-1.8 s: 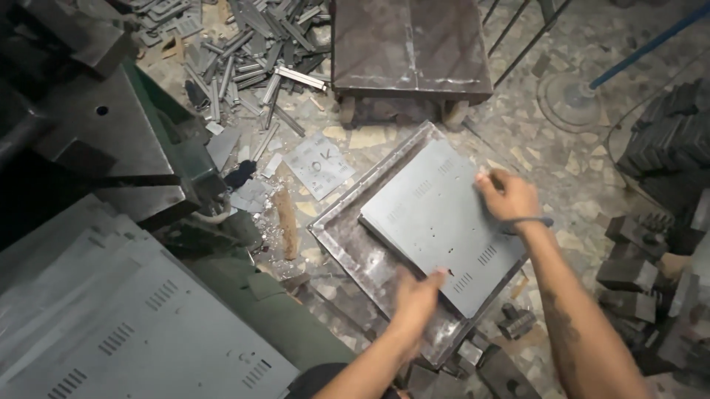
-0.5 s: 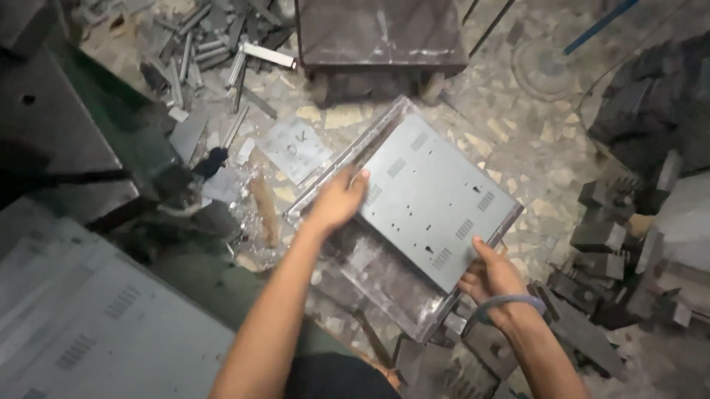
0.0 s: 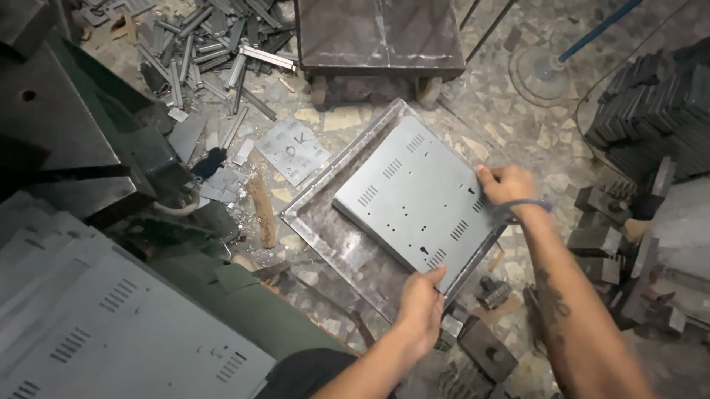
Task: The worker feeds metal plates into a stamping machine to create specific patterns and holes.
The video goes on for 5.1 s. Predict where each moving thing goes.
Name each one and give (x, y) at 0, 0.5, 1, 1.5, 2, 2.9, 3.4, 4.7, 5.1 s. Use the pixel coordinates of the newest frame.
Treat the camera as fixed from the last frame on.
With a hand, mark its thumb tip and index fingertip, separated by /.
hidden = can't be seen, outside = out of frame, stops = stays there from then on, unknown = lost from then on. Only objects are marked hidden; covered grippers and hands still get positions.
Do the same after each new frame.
stack of perforated grey metal plates: (419, 202) (418, 200) (421, 155) (421, 155) (421, 155) (421, 155) (421, 155) (421, 155) hidden
stack of perforated grey metal plates: (117, 332) (117, 332) (117, 332) outside outside outside outside (329, 307) (427, 208)
left hand: (438, 271)/(438, 278) (451, 276)/(457, 271) (245, 372)/(248, 347) outside outside outside outside (267, 315)/(273, 317) (357, 254)/(358, 241)
right hand: (483, 171)/(491, 184) (479, 171)/(491, 183) (324, 268)/(318, 245) (202, 302)/(196, 287) (195, 284)/(187, 266) (220, 392)/(228, 355) outside (373, 220)/(377, 223) (451, 163)/(460, 150)

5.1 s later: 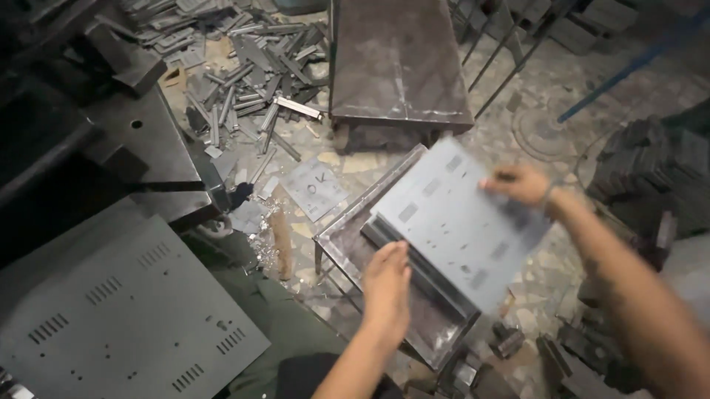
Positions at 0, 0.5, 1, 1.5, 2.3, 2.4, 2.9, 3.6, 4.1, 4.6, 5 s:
stack of perforated grey metal plates: (460, 225) (450, 231) (455, 235) (460, 232) (453, 231) (458, 234) (450, 229) (454, 229) (454, 228) (367, 244) (367, 244)
stack of perforated grey metal plates: (139, 321) (139, 321) (139, 321) (139, 321) (139, 321) (139, 321) (139, 321) (139, 321) (139, 321) (139, 321) (167, 325)
left hand: (401, 251)/(399, 245) (447, 271)/(431, 269) (400, 209)/(374, 187) (400, 195)/(390, 214) (450, 285)/(451, 299) (471, 291)/(475, 303) (470, 298)/(475, 302) (413, 250)/(388, 239) (393, 206)/(393, 207) (258, 311)/(234, 286) (83, 383)/(111, 371)
right hand: (484, 187)/(491, 179) (474, 198)/(485, 200) (529, 230)/(544, 238) (500, 280)/(486, 278) (500, 206)/(515, 209) (496, 205)/(510, 215) (500, 201)/(509, 216) (541, 235)/(538, 242) (503, 243)/(498, 269) (404, 263)/(408, 247) (220, 289)/(228, 281)

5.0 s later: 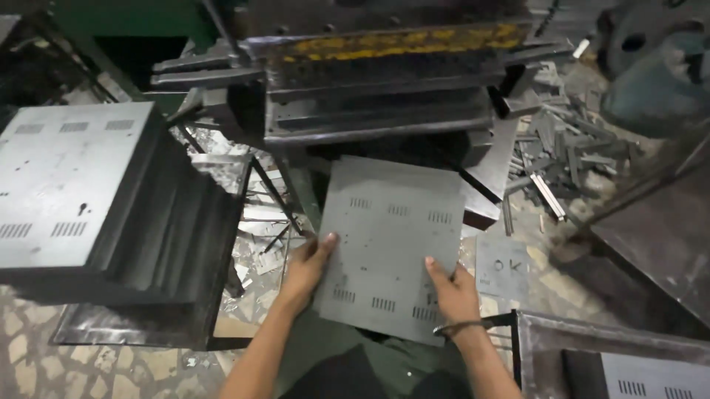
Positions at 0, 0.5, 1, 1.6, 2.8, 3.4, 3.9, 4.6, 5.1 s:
stack of perforated grey metal plates: (390, 253) (394, 249) (394, 254) (387, 264) (406, 258) (410, 255) outside outside outside
left hand: (329, 238)/(331, 243) (340, 229)/(331, 238) (327, 191)/(328, 185) (333, 200)/(323, 182) (363, 273)/(326, 183) (367, 263)/(352, 259) outside outside (610, 352)/(589, 317)
right hand: (432, 263)/(431, 262) (429, 250)/(439, 258) (450, 251)/(453, 245) (447, 260)/(455, 250) (460, 254)/(490, 208) (471, 262)/(485, 280) outside outside outside

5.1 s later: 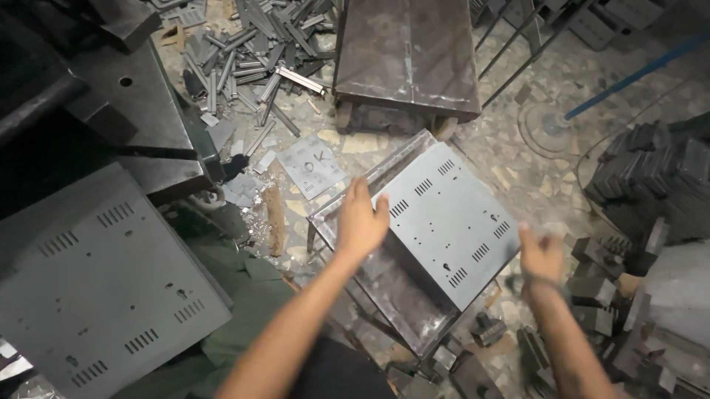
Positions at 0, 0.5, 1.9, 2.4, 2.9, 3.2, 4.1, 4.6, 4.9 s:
stack of perforated grey metal plates: (449, 224) (445, 208) hidden hidden hidden hidden hidden hidden hidden
perforated grey metal plate: outside outside outside outside outside (43, 379) outside outside outside
left hand: (386, 200)/(364, 184) (379, 188)/(375, 191) outside outside outside outside outside outside outside
right hand: (518, 225)/(534, 234) (486, 234)/(475, 253) unknown

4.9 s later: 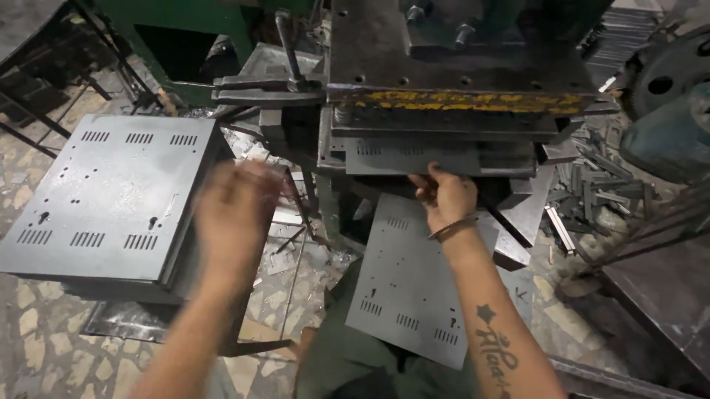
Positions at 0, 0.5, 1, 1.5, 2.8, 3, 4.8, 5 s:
perforated grey metal plate: (412, 156) (407, 155) (407, 161) (409, 179) (401, 276) stops
perforated grey metal plate: (109, 194) (118, 189) (114, 191) (115, 206) (99, 206) (104, 201) (67, 255) (54, 264)
fanned bunch of perforated metal plates: hidden hidden hidden hidden (143, 197) (150, 195) (121, 281) (121, 281)
left hand: (257, 170)/(267, 165) (40, 187)/(14, 204) (3, 206)/outside (94, 238)/(18, 243) (12, 289)/(42, 287) (7, 280)/(41, 284) outside outside
right hand: (432, 164)/(433, 168) (429, 165)/(426, 168) (430, 166)/(427, 169) (434, 210)/(425, 210) (420, 327)/(405, 333) (428, 325)/(411, 334) unknown

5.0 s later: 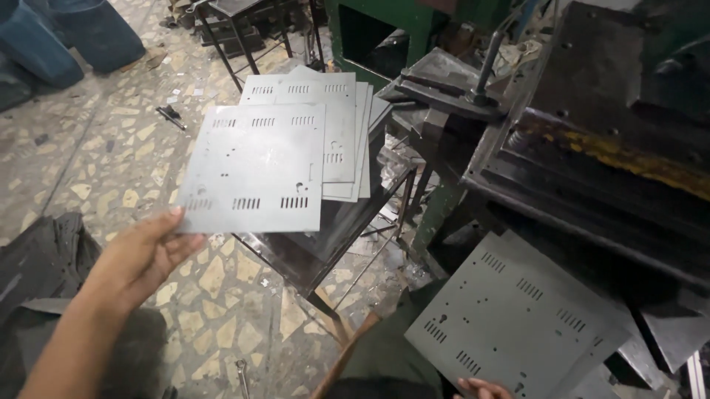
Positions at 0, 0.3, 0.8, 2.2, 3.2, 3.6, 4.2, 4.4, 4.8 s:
perforated grey metal plate: (255, 166) (338, 201) (578, 261) (566, 209) (567, 253) (504, 330) stops
perforated grey metal plate: (316, 94) (316, 94) (316, 94) (316, 94) (316, 94) (316, 94) (243, 148) (206, 153) (539, 315)
left hand: (176, 217)/(190, 220) (245, 249)/(242, 263) (530, 272)/(517, 260) (521, 201)/(523, 212) (511, 259)/(509, 255) (423, 347)/(407, 348) (193, 149)/(165, 165) (120, 166)/(132, 168) (422, 285)/(430, 291)
right hand: (487, 384)/(475, 373) (451, 393)/(437, 383) (620, 322)/(602, 321) (603, 228)/(603, 233) (604, 308)/(578, 311) outside (492, 388)/(470, 387) (487, 393)/(466, 393) outside/(490, 394)

